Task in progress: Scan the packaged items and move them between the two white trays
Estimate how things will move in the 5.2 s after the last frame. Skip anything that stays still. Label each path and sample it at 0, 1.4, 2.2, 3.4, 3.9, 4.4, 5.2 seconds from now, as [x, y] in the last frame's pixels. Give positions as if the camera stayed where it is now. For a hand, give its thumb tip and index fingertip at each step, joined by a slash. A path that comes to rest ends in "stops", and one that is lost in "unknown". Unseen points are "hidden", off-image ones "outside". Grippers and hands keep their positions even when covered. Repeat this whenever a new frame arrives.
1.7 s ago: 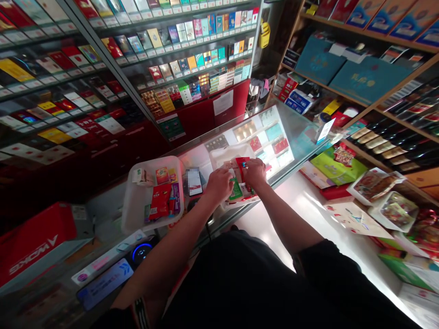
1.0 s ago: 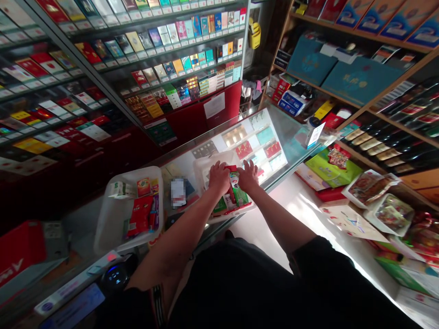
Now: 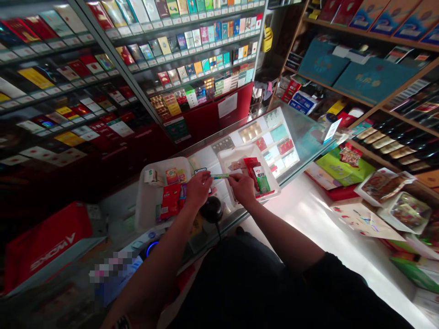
slim green candy stick pack: [219, 176] [200, 189] [160, 198] [158, 212] stops
white snack bar with dark lettering: hidden hidden hidden hidden [236, 175] [237, 175] [243, 182]
left hand: [212, 177]/[212, 174] [193, 200]/[193, 190] [165, 210]/[161, 200] [220, 190]/[217, 181] [250, 187]/[247, 190] [250, 186]/[250, 189] [237, 176]/[237, 179]
right hand: [229, 177]/[227, 177] [208, 192]/[208, 186] [160, 196]/[165, 191] unknown

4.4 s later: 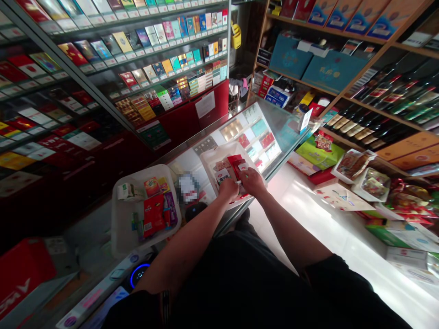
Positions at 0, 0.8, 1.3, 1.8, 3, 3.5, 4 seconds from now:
white snack bar with dark lettering: [223, 175] [230, 182] [218, 182] [203, 184] [181, 201] [181, 202] [182, 204]
left hand: [237, 185]/[238, 188] [222, 178]/[223, 180] [207, 176]/[205, 180] [189, 182]/[190, 185] [165, 202]/[166, 204] stops
right hand: [241, 174]/[238, 177] [242, 177]/[239, 178] [229, 179]/[232, 182] [216, 181]/[217, 184] [200, 194]/[199, 195] stops

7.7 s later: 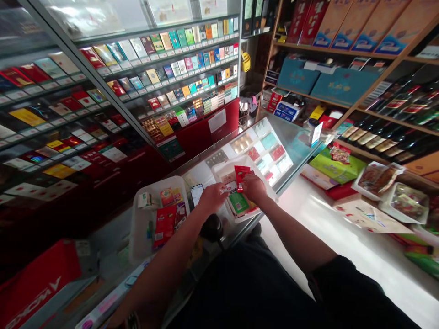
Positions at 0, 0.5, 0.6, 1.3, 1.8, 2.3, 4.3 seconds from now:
green snack pouch with white top: [238, 201] [238, 201] [238, 201] [238, 199] [225, 191] [204, 198] [158, 230]
left hand: [227, 192]/[227, 190] [232, 189]/[234, 184] [233, 189]/[233, 184] [232, 186]/[230, 187] [217, 190]/[218, 192] [196, 199]/[199, 201] [153, 226]/[154, 231]
right hand: [243, 183]/[242, 184] [244, 196]/[247, 195] [242, 200]/[246, 196] [244, 198]/[244, 201] [231, 191]/[230, 193] [214, 196]/[212, 198] [163, 230]/[169, 227]

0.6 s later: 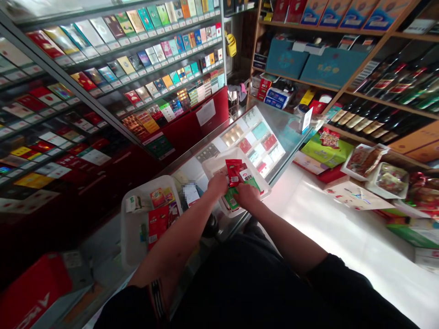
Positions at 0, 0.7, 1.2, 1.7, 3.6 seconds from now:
green snack pouch with white top: [231, 196] [230, 194] [215, 188] [193, 198] [147, 236]
left hand: [225, 184]/[225, 179] [223, 182]/[221, 182] [207, 188]/[209, 189] [187, 199]/[190, 200] [144, 231]/[145, 235]
right hand: [235, 195]/[239, 190] [236, 192]/[236, 195] [222, 187]/[222, 189] [205, 193]/[204, 196] [155, 234]/[162, 229]

